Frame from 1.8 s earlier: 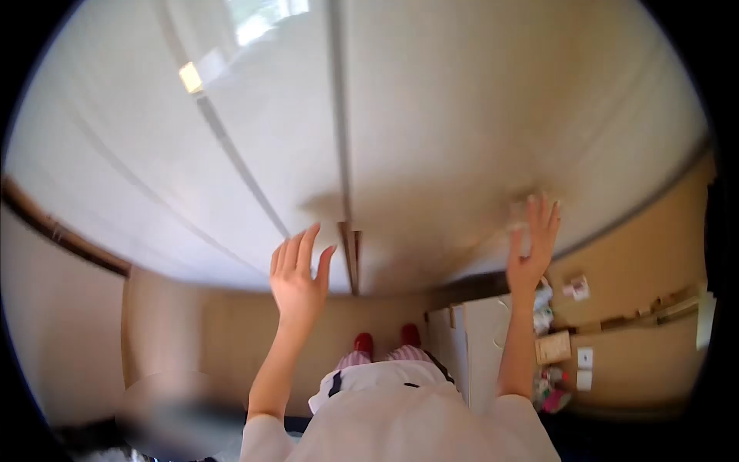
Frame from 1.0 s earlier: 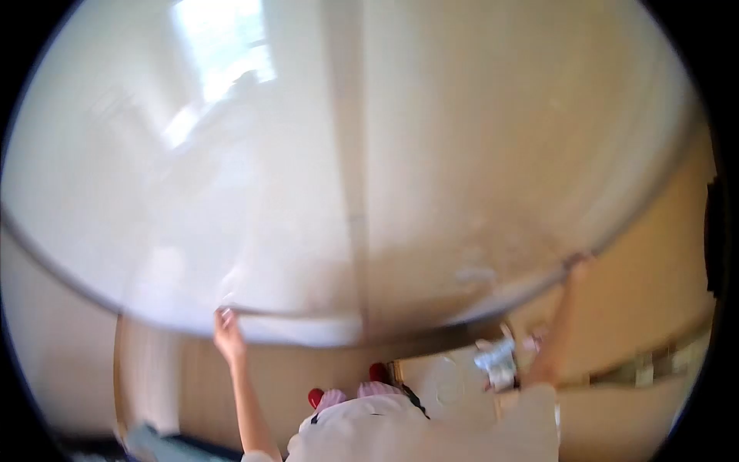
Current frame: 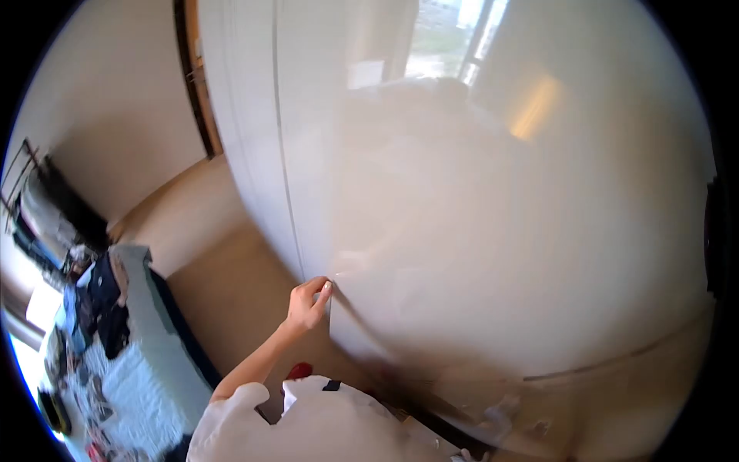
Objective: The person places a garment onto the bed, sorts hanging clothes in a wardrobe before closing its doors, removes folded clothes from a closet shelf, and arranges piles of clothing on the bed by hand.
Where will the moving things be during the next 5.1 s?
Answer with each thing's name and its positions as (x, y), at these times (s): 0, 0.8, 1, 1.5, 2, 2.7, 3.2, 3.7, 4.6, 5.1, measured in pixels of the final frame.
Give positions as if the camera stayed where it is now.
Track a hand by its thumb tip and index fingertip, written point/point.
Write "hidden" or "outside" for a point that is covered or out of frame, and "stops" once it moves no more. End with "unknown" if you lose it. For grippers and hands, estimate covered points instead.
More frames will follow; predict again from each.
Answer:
glossy white sliding wardrobe door: (508, 231) (597, 270) (624, 302) (601, 241) (564, 211) (471, 316) (485, 379) (509, 433) stops
left hand: (328, 282)/(331, 284) outside (536, 452)/(571, 441) (539, 396)/(565, 378) (495, 353)/(519, 325) (430, 290)/(433, 251) (406, 266)/(388, 227) (400, 255)/(385, 223) (440, 375)/(467, 364) (461, 409)/(489, 400)
right hand: (571, 433)/(567, 431) (523, 434)/(535, 435) (508, 452)/(521, 450) outside outside outside/(516, 454) (506, 461)/(516, 450) outside (576, 409)/(581, 413) (577, 391)/(584, 387)

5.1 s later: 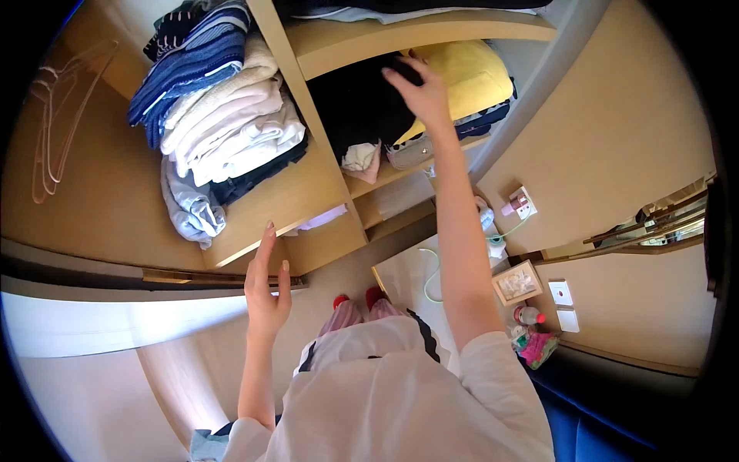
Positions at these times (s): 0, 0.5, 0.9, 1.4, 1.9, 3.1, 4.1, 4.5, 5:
folded black garment: (364, 102) (351, 97) (393, 99) (371, 94) (363, 81) (371, 70) (375, 85) (390, 86) (390, 86)
folded yellow garment: (471, 79) (471, 79) (471, 73) (474, 66) (467, 67) (464, 63) (469, 93) (473, 70) (473, 70)
folded grey garment with black lettering: (428, 134) (428, 134) (428, 134) (428, 134) (451, 110) (470, 76) (473, 103) (481, 105) (491, 107)
folded checked garment with button: (411, 152) (411, 152) (411, 152) (411, 152) (411, 152) (416, 103) (432, 120) (449, 141) (430, 150)
folded navy garment: (483, 121) (483, 121) (483, 121) (483, 121) (495, 114) (474, 92) (484, 115) (491, 128) (491, 128)
left hand: (279, 264)/(269, 230) (304, 275)/(299, 240) (353, 212)/(363, 174) (435, 109)/(427, 54) (421, 76)/(423, 46) (427, 92)/(468, 56) (433, 122)/(469, 86) (456, 146)/(478, 121) (400, 146)/(403, 101)
right hand: (386, 70)/(398, 57) (349, 102)/(363, 61) (459, 94)/(483, 98) (484, 105)/(477, 92) (494, 103)/(473, 107) (491, 108)/(494, 94) (376, 162)/(404, 157) (356, 163)/(379, 160) (432, 118)/(438, 109)

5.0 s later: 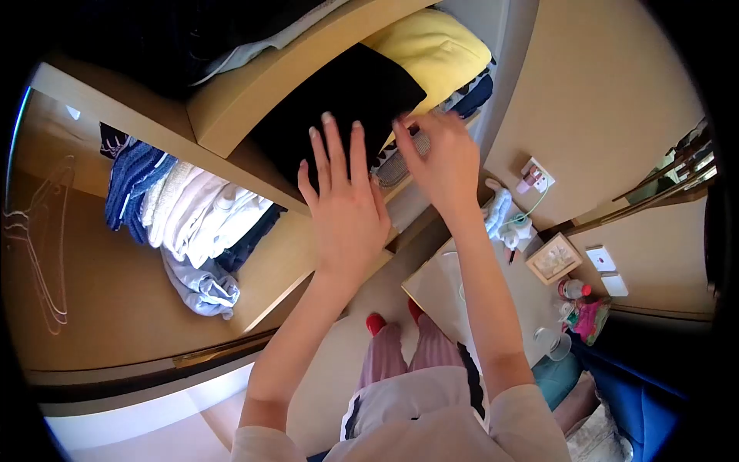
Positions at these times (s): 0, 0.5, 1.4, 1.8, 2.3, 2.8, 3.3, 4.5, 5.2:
folded black garment: (335, 110) (335, 110) (386, 124) (368, 124) (361, 119) (298, 125) stops
folded yellow garment: (433, 52) (433, 52) (446, 61) (438, 70) (445, 79) (449, 50) stops
left hand: (372, 178)/(354, 126) (379, 137)/(339, 93) (372, 41)/(352, 32) (372, 50)/(351, 21) (402, 55)/(375, 37) (452, 74)/(446, 53) (421, 259)/(452, 156) (309, 369)/(294, 318) unknown
right hand: (398, 130)/(402, 115) (376, 95)/(384, 74) (341, 40)/(354, 35) (365, 27)/outside (398, 33)/(408, 38) (419, 89)/(422, 56) (431, 40)/(427, 28) unknown

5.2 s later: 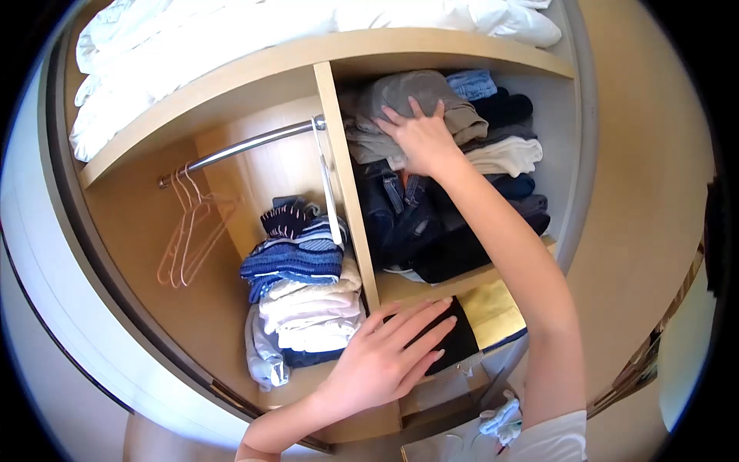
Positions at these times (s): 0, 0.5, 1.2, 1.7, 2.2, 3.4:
folded khaki-grey trousers: (416, 110) (399, 68) (409, 124) (438, 131) (415, 85) (418, 91)
folded dark jeans with brown leather patch: (398, 214) (398, 214) (398, 214) (401, 220) (388, 189) (518, 336)
left hand: (433, 348)/(449, 317) (387, 352)/(401, 330) (452, 328)/(457, 297) (425, 163)/(442, 101) (389, 93)/(388, 73) (398, 104)/(390, 86)
right hand: (410, 151)/(382, 110) (441, 87)/(428, 63) (425, 143)/(408, 117) (381, 220)/(425, 188) (389, 235)/(401, 202) (537, 390)/(568, 358)

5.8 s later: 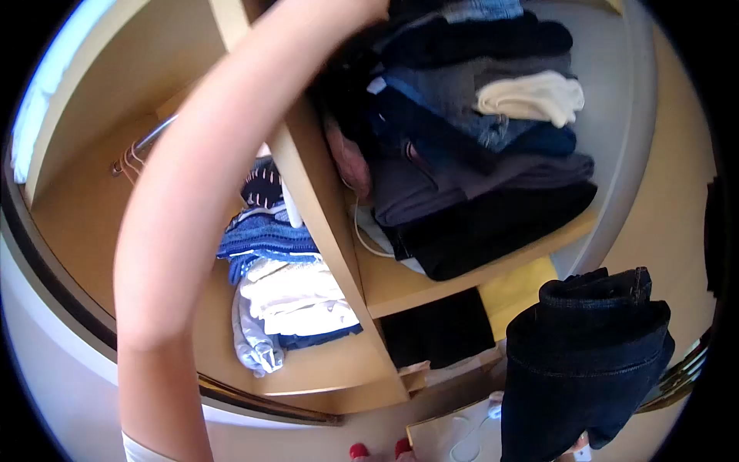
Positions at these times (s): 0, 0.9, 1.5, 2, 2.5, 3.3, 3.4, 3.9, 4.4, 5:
folded dark jeans with brown leather patch: hidden (622, 302) (554, 199) (431, 175) (380, 166) hidden hidden hidden hidden hidden
left hand: (373, 16)/outside (367, 3)/outside outside (387, 22)/outside (389, 52)/(381, 10) outside outside unknown

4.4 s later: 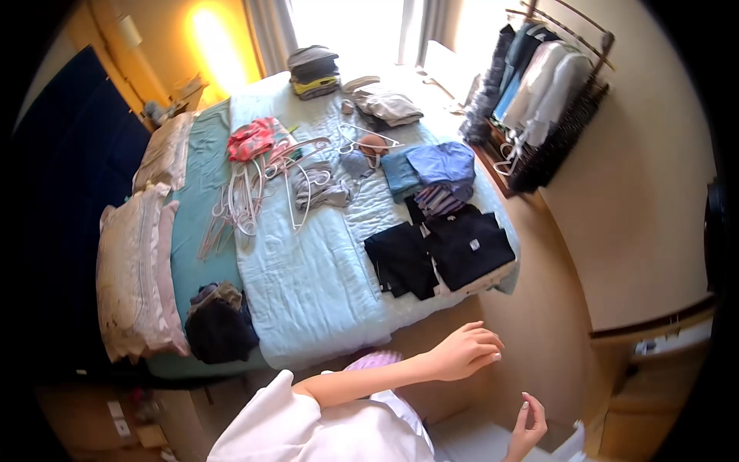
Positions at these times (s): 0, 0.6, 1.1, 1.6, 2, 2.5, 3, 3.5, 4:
left hand: (497, 355)/(498, 353) (534, 269)/(530, 265) (595, 232)/(599, 218) (618, 230)/(622, 218) (613, 218)/(616, 208) (604, 180)/(604, 173) (602, 160)/(601, 152) (541, 108)/(537, 99) (477, 60)/(470, 55)
right hand: (529, 402)/(528, 394) (596, 293)/(593, 288) (628, 245)/(624, 240) (637, 254)/(638, 246) (629, 244)/(631, 238) (625, 195)/(623, 191) (618, 170)/(616, 164) (564, 109)/(559, 94) (504, 51)/(499, 44)

